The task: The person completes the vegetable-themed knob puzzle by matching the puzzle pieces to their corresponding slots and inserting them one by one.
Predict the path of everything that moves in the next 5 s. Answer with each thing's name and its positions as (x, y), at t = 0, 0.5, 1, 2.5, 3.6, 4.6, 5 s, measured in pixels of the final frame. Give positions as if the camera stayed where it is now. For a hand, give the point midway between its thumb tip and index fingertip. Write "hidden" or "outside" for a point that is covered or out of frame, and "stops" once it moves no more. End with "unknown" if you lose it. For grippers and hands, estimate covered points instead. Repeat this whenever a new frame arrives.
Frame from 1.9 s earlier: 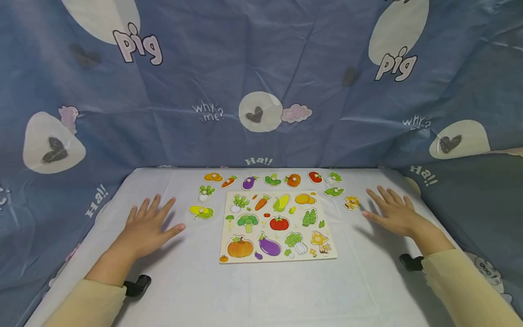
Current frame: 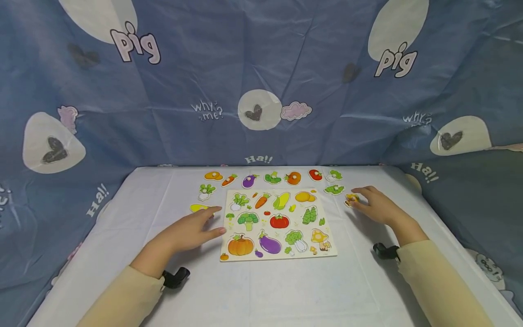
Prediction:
orange mushroom puzzle piece: (351, 200) (351, 200) (350, 200) (349, 201) (343, 209) (329, 226) (322, 235)
right hand: (345, 197) (342, 197) (345, 198) (346, 199) (338, 207) (322, 225) (317, 231)

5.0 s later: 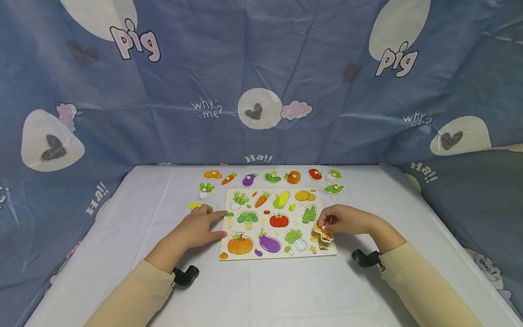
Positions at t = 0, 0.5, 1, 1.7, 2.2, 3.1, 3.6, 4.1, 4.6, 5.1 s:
right hand: (317, 230) (315, 237) (314, 239) (313, 239) (313, 239) (323, 222) (328, 207) (331, 193) (332, 189) (329, 187)

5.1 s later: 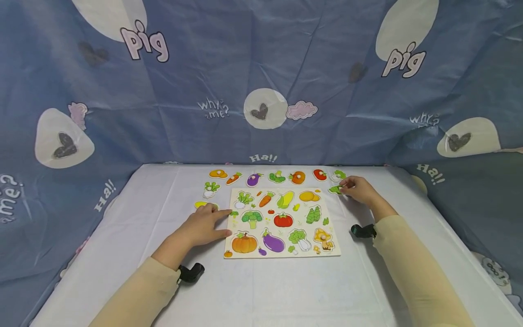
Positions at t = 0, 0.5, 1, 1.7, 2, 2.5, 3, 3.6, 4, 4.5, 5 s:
green pea pod puzzle piece: (337, 190) (337, 190) (336, 191) (336, 195) (334, 199) (327, 206) (318, 213) (314, 217) stops
right hand: (334, 188) (333, 188) (332, 189) (333, 193) (331, 196) (322, 204) (314, 210) (309, 214) stops

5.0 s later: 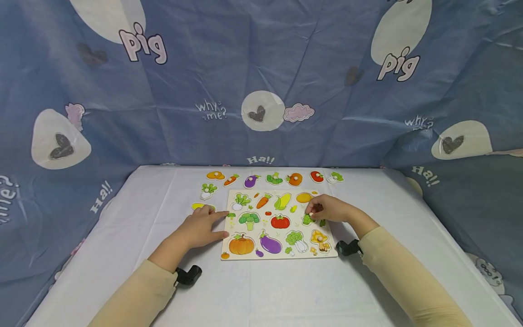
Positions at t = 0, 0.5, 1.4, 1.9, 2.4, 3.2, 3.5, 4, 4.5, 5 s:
right hand: (304, 216) (305, 215) (321, 196) (329, 187) (331, 180) (330, 178) (329, 180) stops

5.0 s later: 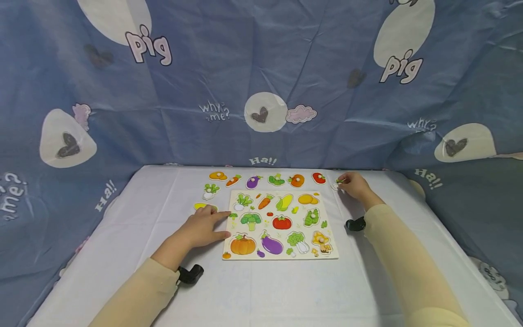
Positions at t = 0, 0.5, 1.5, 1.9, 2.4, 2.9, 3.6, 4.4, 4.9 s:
green and white cabbage puzzle piece: (337, 184) (337, 186) (336, 184) (330, 188) (320, 199) (314, 211) (306, 229) (300, 240) (299, 241)
right hand: (333, 184) (332, 184) (333, 182) (326, 188) (316, 199) (310, 211) (303, 230) (296, 240) (294, 241)

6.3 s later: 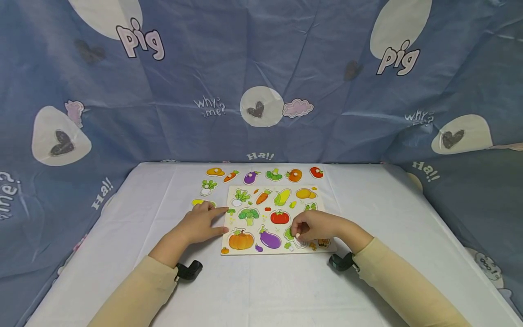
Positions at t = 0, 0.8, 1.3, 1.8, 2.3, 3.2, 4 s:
right hand: (292, 240) (291, 240) (294, 232) (303, 211) (310, 191) (311, 171) (310, 171)

